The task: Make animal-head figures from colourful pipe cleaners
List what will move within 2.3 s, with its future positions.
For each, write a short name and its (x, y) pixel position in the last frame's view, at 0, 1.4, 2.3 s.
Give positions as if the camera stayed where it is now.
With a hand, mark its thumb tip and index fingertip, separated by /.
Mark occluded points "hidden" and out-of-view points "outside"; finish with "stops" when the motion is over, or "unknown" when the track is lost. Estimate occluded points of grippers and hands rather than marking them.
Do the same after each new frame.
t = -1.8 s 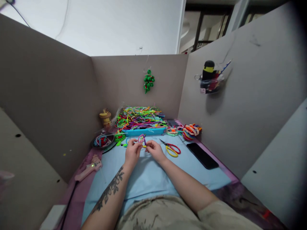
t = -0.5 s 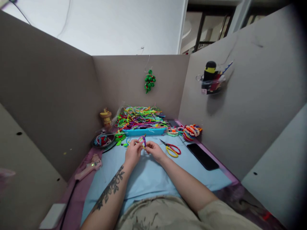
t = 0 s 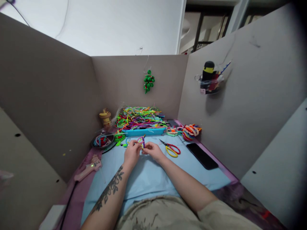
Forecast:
right hand: (143, 150)/(145, 148) (151, 145)/(150, 144) (150, 152)/(148, 150)

